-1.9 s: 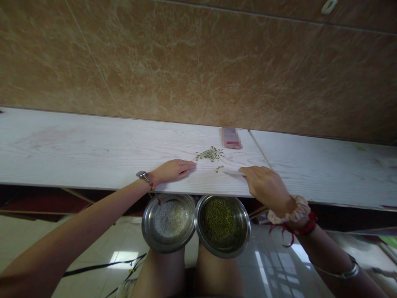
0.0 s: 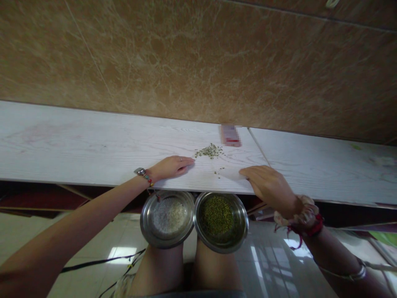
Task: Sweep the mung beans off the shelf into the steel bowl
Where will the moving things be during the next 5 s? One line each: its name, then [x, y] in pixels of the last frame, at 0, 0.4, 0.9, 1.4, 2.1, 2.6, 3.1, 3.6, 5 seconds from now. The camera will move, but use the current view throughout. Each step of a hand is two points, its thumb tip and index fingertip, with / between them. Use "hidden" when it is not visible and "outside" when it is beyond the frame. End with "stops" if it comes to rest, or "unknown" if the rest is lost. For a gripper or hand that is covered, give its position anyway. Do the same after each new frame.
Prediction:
translucent plastic scraper sheet: [232, 175] [229, 174] [230, 174] [230, 175] [232, 181] [230, 183] [232, 181] [233, 180] [235, 170]
right hand: [250, 175]/[237, 175] [245, 175]/[235, 176] [247, 174]/[236, 176] [248, 177]/[237, 177] [252, 183]/[238, 184] [254, 185]/[238, 186] [253, 183]/[238, 184] [255, 183]/[239, 184] [249, 169]/[240, 168]

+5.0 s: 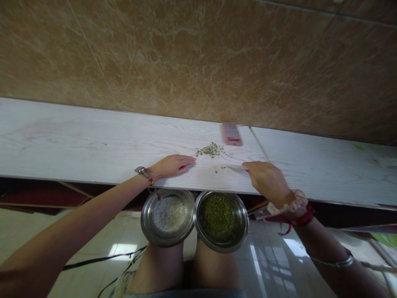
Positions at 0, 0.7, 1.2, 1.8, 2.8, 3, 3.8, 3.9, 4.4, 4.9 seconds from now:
translucent plastic scraper sheet: [237, 170] [237, 175] [238, 182] [235, 188] [236, 174] [236, 176] [235, 189] [235, 188] [231, 177] [227, 176]
right hand: [251, 169]/[242, 168] [254, 175]/[243, 175] [258, 182]/[245, 182] [253, 190]/[242, 193] [252, 174]/[241, 174] [254, 176]/[242, 176] [255, 192]/[245, 197] [255, 191]/[244, 193] [248, 179]/[239, 180] [243, 177]/[234, 177]

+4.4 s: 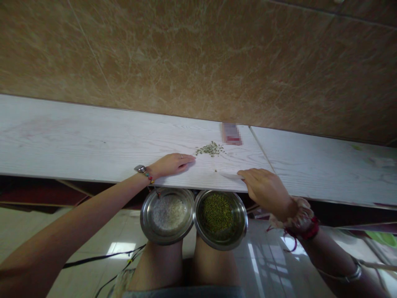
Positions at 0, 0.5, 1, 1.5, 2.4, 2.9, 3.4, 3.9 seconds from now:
right hand: [248, 178]/[238, 179] [243, 176]/[233, 176] [242, 176]/[232, 177] [241, 176]/[232, 177] [243, 176]/[233, 177] [247, 178]/[237, 179] [243, 178]/[234, 179] [241, 180]/[230, 181]

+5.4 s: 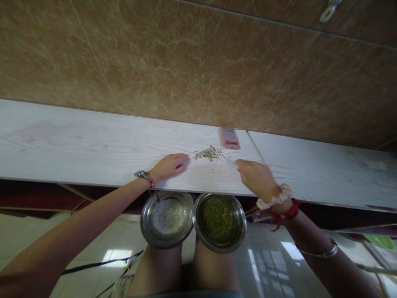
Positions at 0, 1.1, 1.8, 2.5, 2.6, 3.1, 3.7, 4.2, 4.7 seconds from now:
translucent plastic scraper sheet: [231, 164] [221, 164] [216, 164] [211, 162] [213, 160] [202, 163] [207, 170] [214, 168] [208, 175]
left hand: [184, 166]/[189, 160] [176, 159]/[180, 153] [176, 159]/[179, 155] [175, 159]/[178, 153] [175, 159]/[178, 154] [175, 159]/[178, 154] [170, 155]/[174, 150] [171, 157]/[176, 152] [171, 157]/[176, 153]
right hand: [242, 169]/[237, 169] [232, 166]/[224, 165] [225, 165]/[218, 164] [220, 163]/[213, 163] [221, 161]/[215, 161] [208, 162]/[202, 162] [218, 167]/[207, 168] [225, 164]/[214, 165] [223, 171]/[214, 175]

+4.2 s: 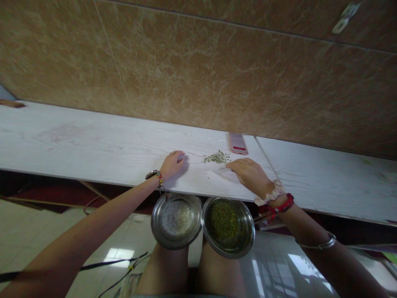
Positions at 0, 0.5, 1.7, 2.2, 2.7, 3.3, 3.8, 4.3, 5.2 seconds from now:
translucent plastic scraper sheet: [223, 173] [218, 179] [213, 170] [233, 167] [223, 175] [240, 171] [227, 177] [213, 176] [197, 173]
left hand: [181, 160]/[185, 156] [181, 160]/[186, 156] [181, 160]/[185, 156] [181, 162]/[185, 158] [165, 166]/[171, 162] [152, 164]/[158, 159] stops
right hand: [235, 170]/[224, 170] [233, 177]/[224, 180] [224, 168]/[216, 168] [242, 168]/[235, 166] [237, 176]/[227, 174] [247, 166]/[244, 163] [231, 162]/[229, 159] [214, 164]/[212, 162] [192, 159]/[186, 156]

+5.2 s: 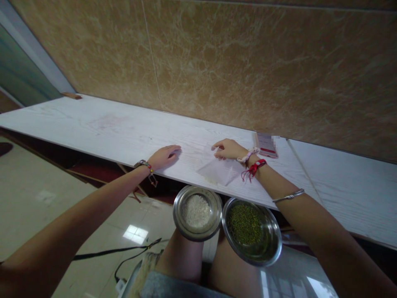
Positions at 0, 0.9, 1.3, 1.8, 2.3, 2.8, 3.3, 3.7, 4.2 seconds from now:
translucent plastic scraper sheet: [220, 171] [263, 144] [247, 153] [244, 162] [253, 178] [274, 176] [268, 181] [262, 182] [258, 180]
left hand: [175, 156]/[180, 150] [177, 153]/[182, 150] [199, 150]/[201, 145] [210, 153]/[212, 148] [210, 153]/[212, 147] [209, 152]/[212, 147] [209, 154]/[211, 148] stops
right hand: [216, 155]/[210, 152] [272, 146]/[266, 141] [262, 159]/[252, 155] [252, 172]/[241, 168] [264, 192]/[250, 186] [289, 187]/[273, 178] [285, 191]/[268, 184] [278, 189]/[263, 183] [273, 187]/[260, 184]

